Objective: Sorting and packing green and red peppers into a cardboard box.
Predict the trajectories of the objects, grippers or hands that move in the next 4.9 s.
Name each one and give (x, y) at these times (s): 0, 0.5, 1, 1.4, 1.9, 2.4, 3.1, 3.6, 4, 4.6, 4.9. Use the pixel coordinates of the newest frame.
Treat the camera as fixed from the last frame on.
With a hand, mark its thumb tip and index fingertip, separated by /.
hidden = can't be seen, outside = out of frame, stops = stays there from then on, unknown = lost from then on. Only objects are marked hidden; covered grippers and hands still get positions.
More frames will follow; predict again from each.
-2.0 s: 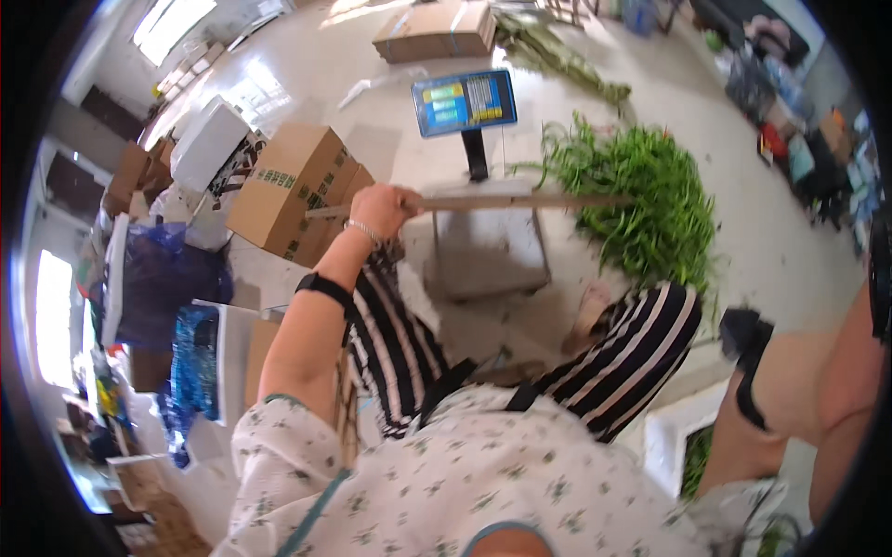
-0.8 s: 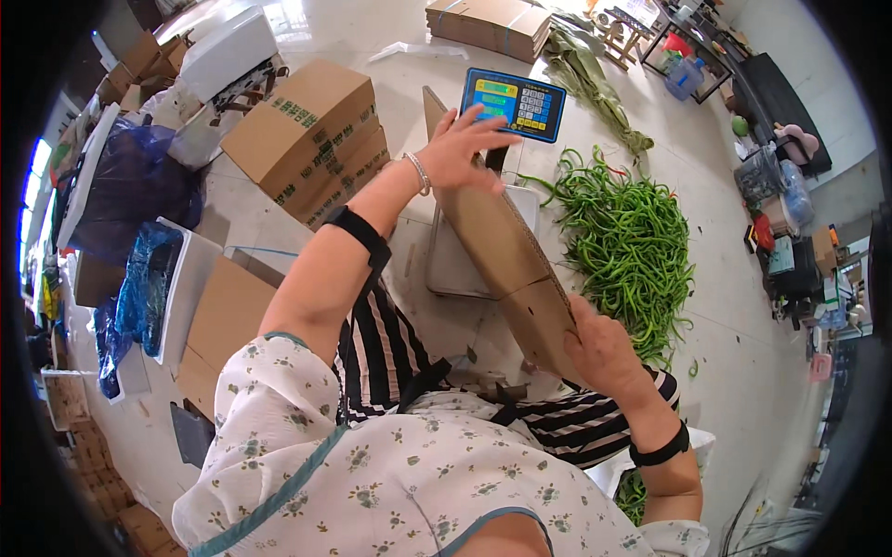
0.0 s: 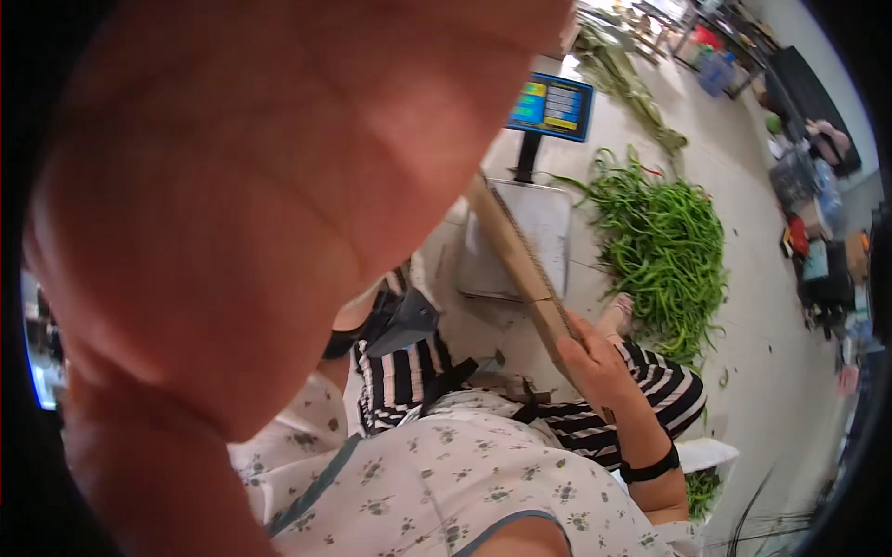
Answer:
brown cardboard box: (513, 258) (506, 258) (524, 252) (535, 247) (540, 233) (534, 225) (546, 205) (564, 211) (564, 206) (551, 198) (552, 210)
right hand: (572, 342)/(572, 316) (554, 355)/(558, 323) (576, 333)/(576, 311) (602, 323)/(598, 309) (647, 345)/(653, 351) (648, 279)/(660, 293) (645, 243)/(656, 253) (639, 208)/(644, 210) (601, 236)/(620, 253) (596, 233)/(606, 238) (565, 244)/(572, 245)

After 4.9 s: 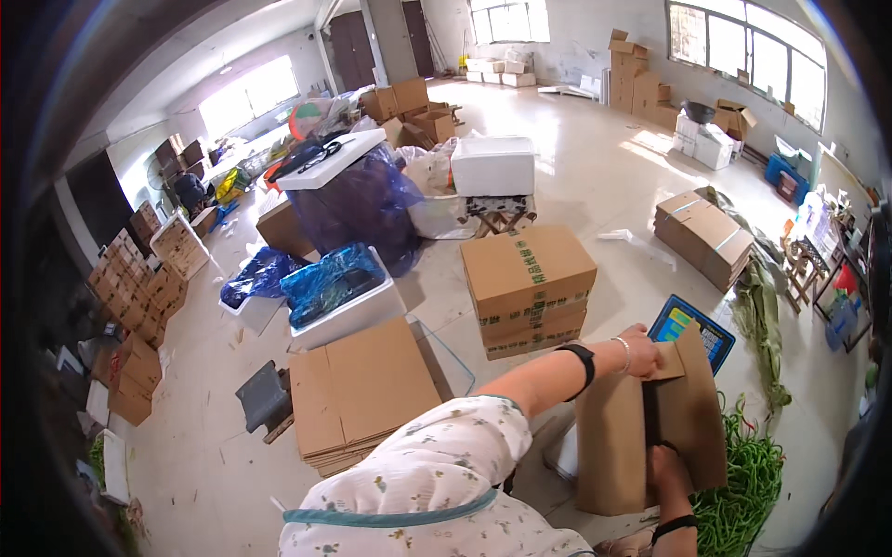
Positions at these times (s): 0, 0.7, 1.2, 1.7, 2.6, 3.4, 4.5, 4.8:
brown cardboard box: (648, 425) (637, 427) (631, 432) (627, 439) (638, 443) (613, 433) (634, 455) (627, 471)
yellow tape dispenser with tape roll: hidden hidden hidden hidden hidden outside (789, 506) (664, 413)
left hand: (644, 379)/(652, 373) (658, 366)/(658, 330) (637, 363)/(635, 341) (630, 379)/(633, 352) (623, 362)/(627, 345) (599, 336)/(608, 331) (642, 383)/(643, 356) (644, 388)/(649, 360)
right hand: (642, 456)/(647, 458) (680, 462)/(697, 442) (655, 473)/(664, 460) (657, 479)/(679, 474) (665, 480)/(694, 469) outside (781, 520)/(804, 493) (654, 433)/(690, 411)

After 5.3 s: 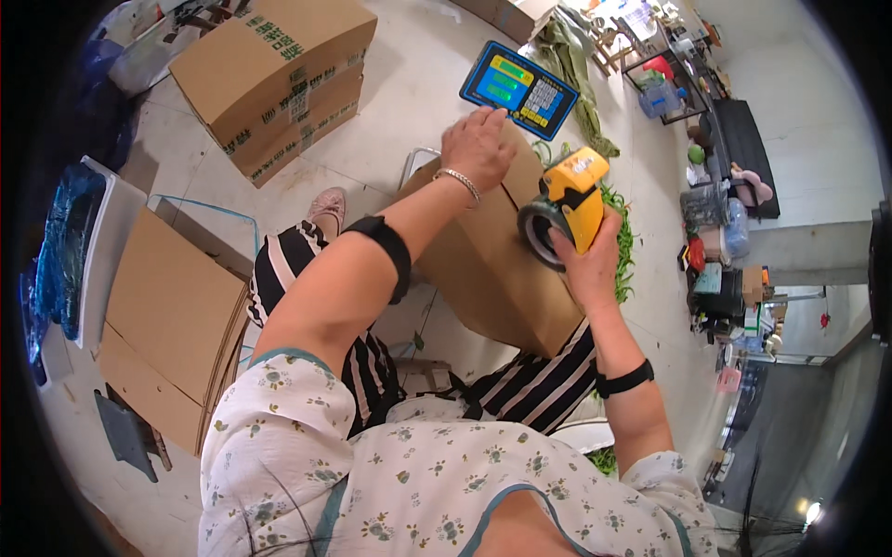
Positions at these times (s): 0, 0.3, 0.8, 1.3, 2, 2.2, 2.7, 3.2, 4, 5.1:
brown cardboard box: (502, 251) (499, 247) (499, 247) (499, 247) (499, 247) (499, 247) (499, 247) (499, 247) (493, 235) (536, 250)
yellow tape dispenser with tape roll: (569, 206) (569, 211) (556, 204) (555, 200) (552, 177) (563, 214) (566, 213) (568, 222) (567, 214) (615, 292)
left hand: (517, 145)/(505, 119) (561, 158)/(552, 178) (535, 156)/(538, 166) (520, 153)/(525, 159) (482, 139)/(494, 145) (438, 90)/(429, 88) (414, 123)/(401, 130) (413, 165)/(409, 164) (430, 183)/(424, 182) (518, 142)/(508, 119)
right hand: (558, 236)/(601, 211) (555, 242)/(598, 216) (546, 236)/(588, 210) (544, 233)/(587, 204) (541, 230)/(555, 172) (557, 256)/(568, 198) (564, 260)/(576, 204) (551, 264)/(562, 215) (548, 260)/(559, 210) (605, 319)/(612, 273)

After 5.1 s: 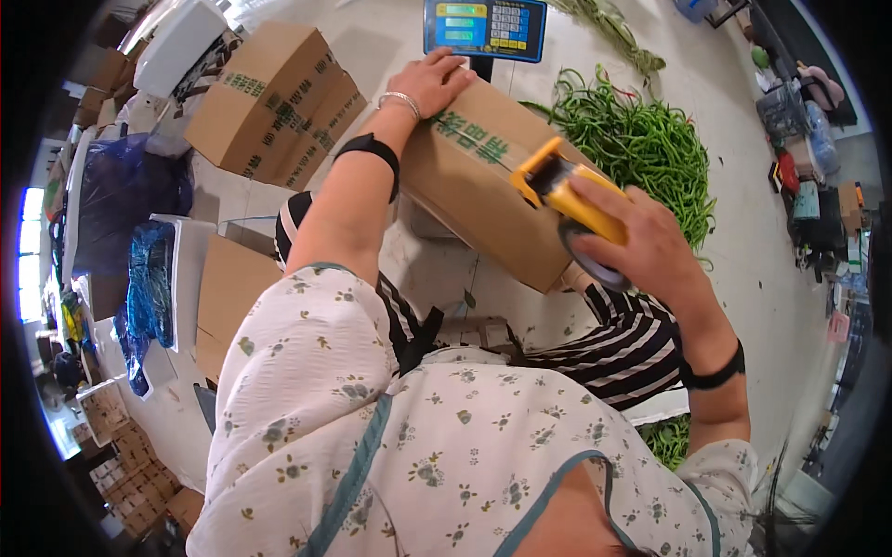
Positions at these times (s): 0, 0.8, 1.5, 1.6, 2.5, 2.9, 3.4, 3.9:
brown cardboard box: (495, 181) (505, 185) (447, 152) (450, 151) (446, 150) (431, 147) (440, 143) (446, 151)
yellow tape dispenser with tape roll: (574, 206) (617, 276) (557, 251) (551, 251) (506, 284) (534, 317) stops
left hand: (467, 78)/(457, 61) (462, 84)/(452, 62) (560, 193)/(567, 160) (558, 193)/(563, 161) (561, 195)/(563, 163) (555, 171)/(565, 140) (457, 106)/(448, 65) (379, 89)/(402, 108)
right hand: (583, 246)/(582, 184) (626, 322)/(630, 274) (559, 296)/(563, 250) (554, 297)/(559, 252) (511, 290)/(507, 274) (549, 203)/(551, 190) (527, 198)/(566, 174) (551, 204)/(575, 179)

